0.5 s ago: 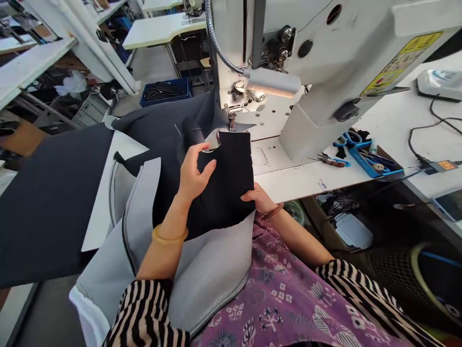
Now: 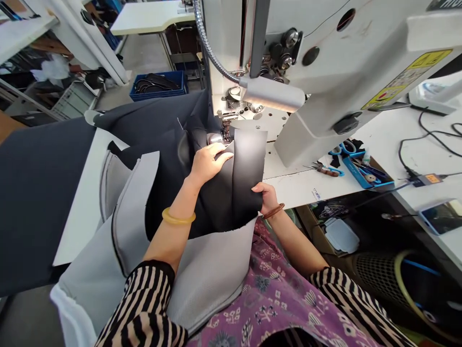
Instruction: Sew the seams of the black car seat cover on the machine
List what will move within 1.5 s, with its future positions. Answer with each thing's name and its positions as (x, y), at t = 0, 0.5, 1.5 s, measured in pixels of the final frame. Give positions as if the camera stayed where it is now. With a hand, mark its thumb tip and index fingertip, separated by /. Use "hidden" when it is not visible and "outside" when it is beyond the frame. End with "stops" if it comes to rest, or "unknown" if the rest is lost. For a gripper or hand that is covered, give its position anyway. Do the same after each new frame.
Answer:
left hand: (230, 153)/(228, 152) (224, 152)/(230, 144) (220, 151)/(228, 143)

